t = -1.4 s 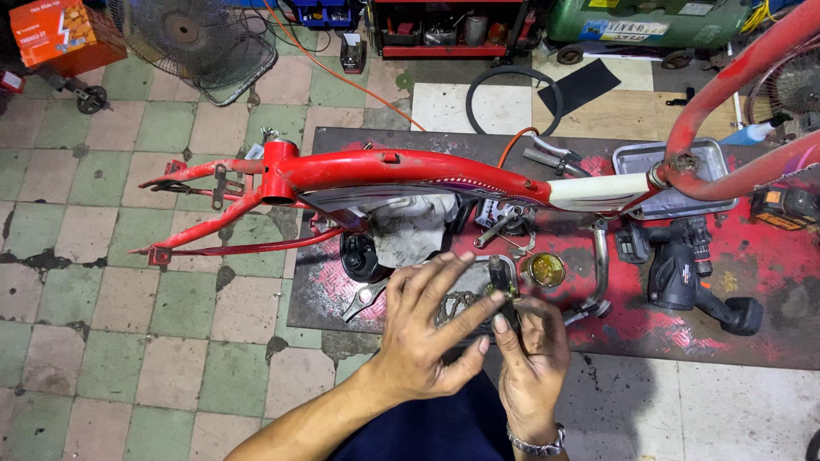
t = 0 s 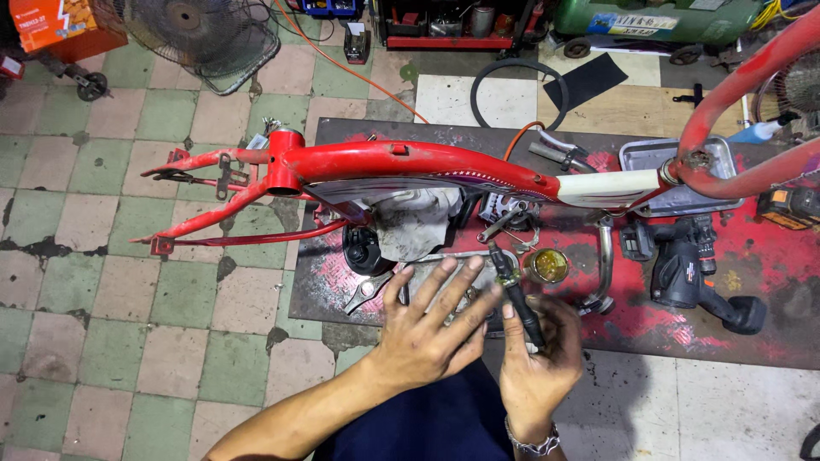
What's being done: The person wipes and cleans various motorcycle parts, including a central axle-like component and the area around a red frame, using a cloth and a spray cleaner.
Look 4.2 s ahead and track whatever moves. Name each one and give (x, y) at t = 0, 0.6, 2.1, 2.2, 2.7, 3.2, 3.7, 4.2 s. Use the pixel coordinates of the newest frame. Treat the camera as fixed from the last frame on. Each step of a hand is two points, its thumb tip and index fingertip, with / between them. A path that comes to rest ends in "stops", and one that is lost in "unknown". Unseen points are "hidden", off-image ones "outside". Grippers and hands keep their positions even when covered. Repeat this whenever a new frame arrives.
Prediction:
black steel axle spindle: (518, 297) (506, 296) (279, 237) (282, 229) (281, 203) (281, 194) (278, 167) (278, 167)
left hand: (484, 326)/(496, 286) (390, 270)/(423, 260) (317, 278)/(328, 283) (314, 281)/(330, 283) (312, 276)/(327, 277) (309, 277)/(326, 280) (316, 273)/(334, 274) (326, 254)/(345, 253)
right hand: (510, 308)/(535, 301) (500, 313)/(516, 303) (265, 262)/(278, 225) (267, 253)/(278, 221) (266, 244)/(276, 233) (268, 221)/(260, 217) (303, 254)/(303, 241) (425, 233)/(443, 216)

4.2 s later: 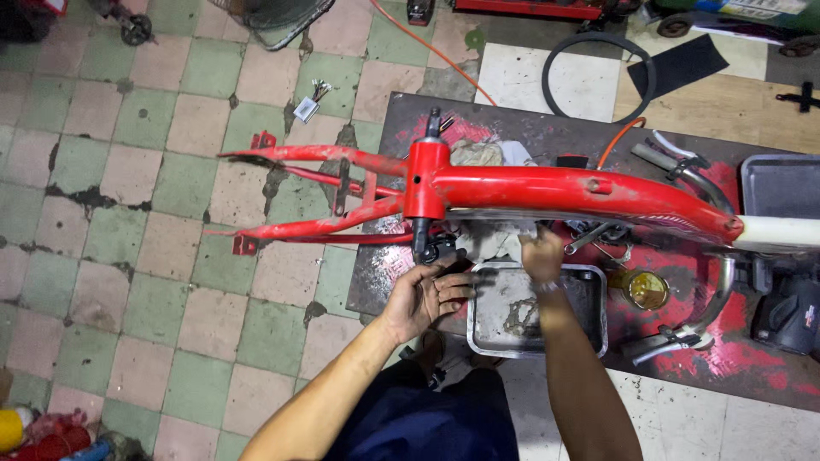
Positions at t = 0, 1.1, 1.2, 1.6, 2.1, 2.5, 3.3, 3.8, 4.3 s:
stained white cloth: (497, 233) (483, 225) (480, 226) (485, 226) (489, 235) (514, 243) (509, 227) stops
left hand: (434, 265)/(454, 265) (506, 284)/(486, 266) (491, 285)/(484, 268) (476, 278)/(475, 273) (496, 263)/(507, 247) (484, 304)/(492, 302) (598, 320)/(598, 305) (583, 308)/(581, 293) (624, 330)/(601, 302)
right hand: (514, 234)/(533, 216) (477, 226)/(479, 201) (479, 228)/(479, 203) (488, 218)/(490, 193) (490, 233)/(495, 238) (485, 294)/(494, 251) (614, 388)/(618, 370) (632, 392)/(632, 375) (636, 360)/(632, 352)

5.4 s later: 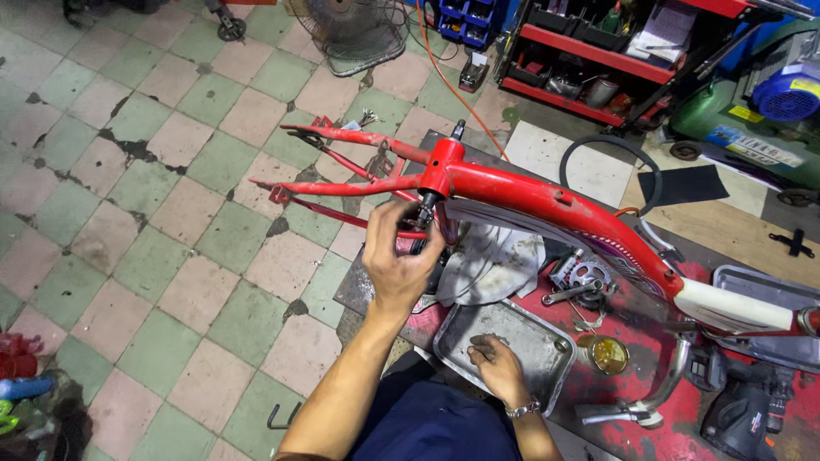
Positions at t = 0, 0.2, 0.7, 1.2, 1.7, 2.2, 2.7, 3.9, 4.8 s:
black steel axle spindle: (439, 177) (439, 177) (438, 182) (422, 210) (416, 239) (434, 287) (515, 324) (642, 427) (704, 449)
ball bearing cage ring: (424, 218) (423, 216) (425, 211) (412, 225) (396, 266) (404, 302) (494, 329) (634, 410) (695, 443)
left hand: (432, 223)/(411, 203) (431, 227)/(410, 210) (437, 216)/(423, 212) (413, 230)/(412, 228) (391, 278)/(404, 277) (393, 307)/(402, 308) (490, 335)/(485, 321) (629, 361)/(630, 338) (569, 345)/(574, 318)
right hand: (471, 351)/(470, 343) (467, 349)/(468, 339) (469, 349)/(470, 340) (470, 350)/(471, 340) (463, 351)/(464, 341) (493, 332)/(490, 321) (529, 331)/(512, 318) (628, 414)/(648, 411) (682, 441)/(701, 443)

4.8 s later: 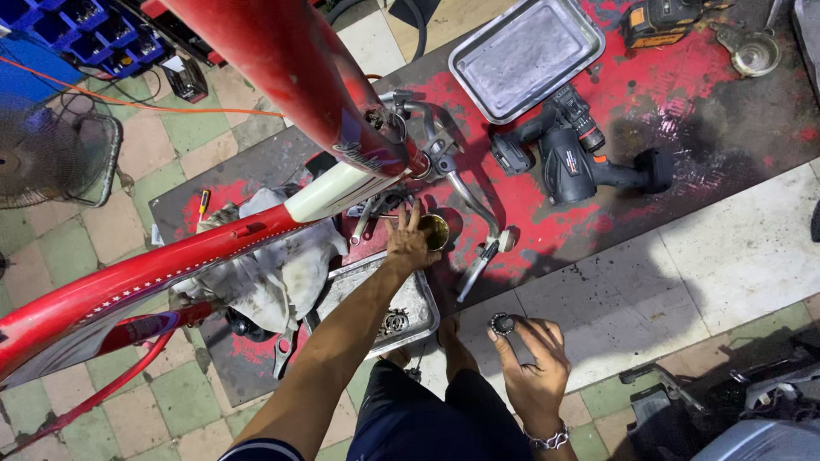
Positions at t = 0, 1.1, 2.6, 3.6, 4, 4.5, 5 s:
black steel axle spindle: (507, 327) (458, 336) (451, 338) (455, 351) (452, 350) (450, 340) (455, 354)
ball bearing cage ring: (502, 324) (454, 337) (449, 340) (451, 354) (447, 354) (448, 345) (450, 358)
left hand: (438, 260)/(429, 229) (386, 404)/(431, 341) (418, 407)/(418, 362) (413, 423)/(418, 367) (419, 427)/(415, 366) (422, 420)/(412, 381) (412, 444)/(418, 364)
right hand: (491, 332)/(506, 320) (438, 351)/(450, 332) (440, 358)/(458, 338) (438, 367)/(446, 348) (436, 368)/(448, 348) (440, 361)/(459, 342) (436, 371)/(450, 354)

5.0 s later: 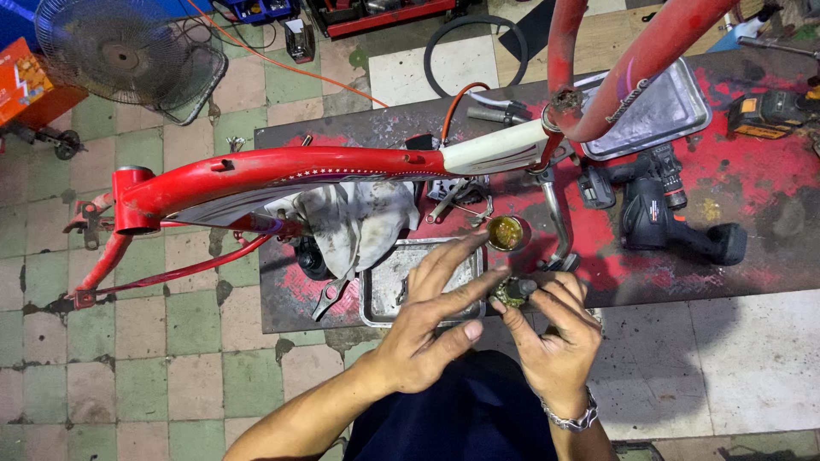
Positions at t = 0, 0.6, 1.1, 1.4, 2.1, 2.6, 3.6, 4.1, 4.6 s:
black steel axle spindle: (518, 289) (527, 289) (567, 303) (597, 328) (613, 341) (579, 309) (541, 305) stops
ball bearing cage ring: (511, 292) (522, 294) (570, 305) (600, 328) (617, 342) (580, 312) (539, 306) stops
left hand: (479, 333)/(498, 272) (488, 335)/(506, 287) (469, 257)/(469, 229) (482, 253)/(491, 222) (485, 256)/(478, 226) (462, 246)/(485, 237) (496, 344)/(535, 297) (490, 321)/(530, 295) (499, 336)/(532, 283)
right hand: (495, 301)/(513, 288) (506, 302)/(523, 286) (553, 313)/(580, 307) (580, 338)/(606, 334) (596, 348)/(621, 343) (567, 317)/(585, 306) (524, 310)/(542, 292) stops

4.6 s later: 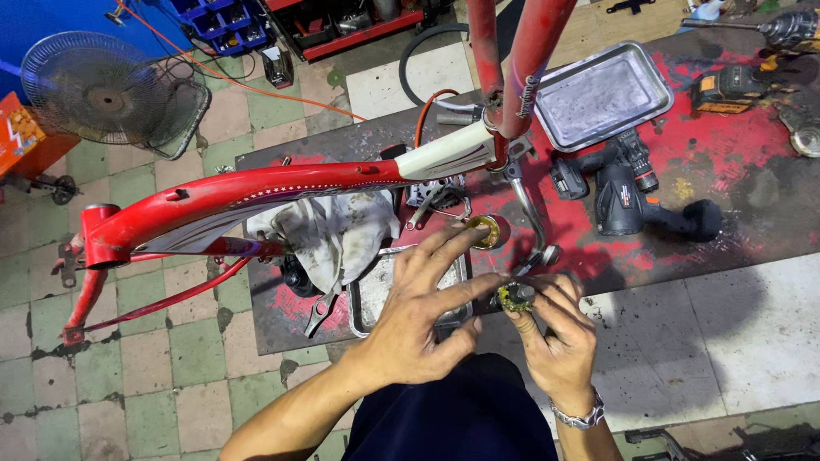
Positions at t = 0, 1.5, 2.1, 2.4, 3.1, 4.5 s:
black steel axle spindle: (516, 296) (514, 293) (528, 291) (567, 313) (606, 356) (522, 306)
ball bearing cage ring: (515, 297) (512, 296) (527, 294) (572, 312) (610, 355) (523, 305)
left hand: (471, 333)/(498, 280) (466, 339)/(481, 281) (481, 346)/(502, 310) (461, 272)/(464, 247) (478, 263)/(476, 228) (442, 305)/(478, 280)
right hand: (503, 305)/(512, 286) (498, 303)/(509, 286) (517, 305)/(527, 289) (560, 325)/(584, 310) (597, 369)/(621, 362) (511, 318)/(513, 302)

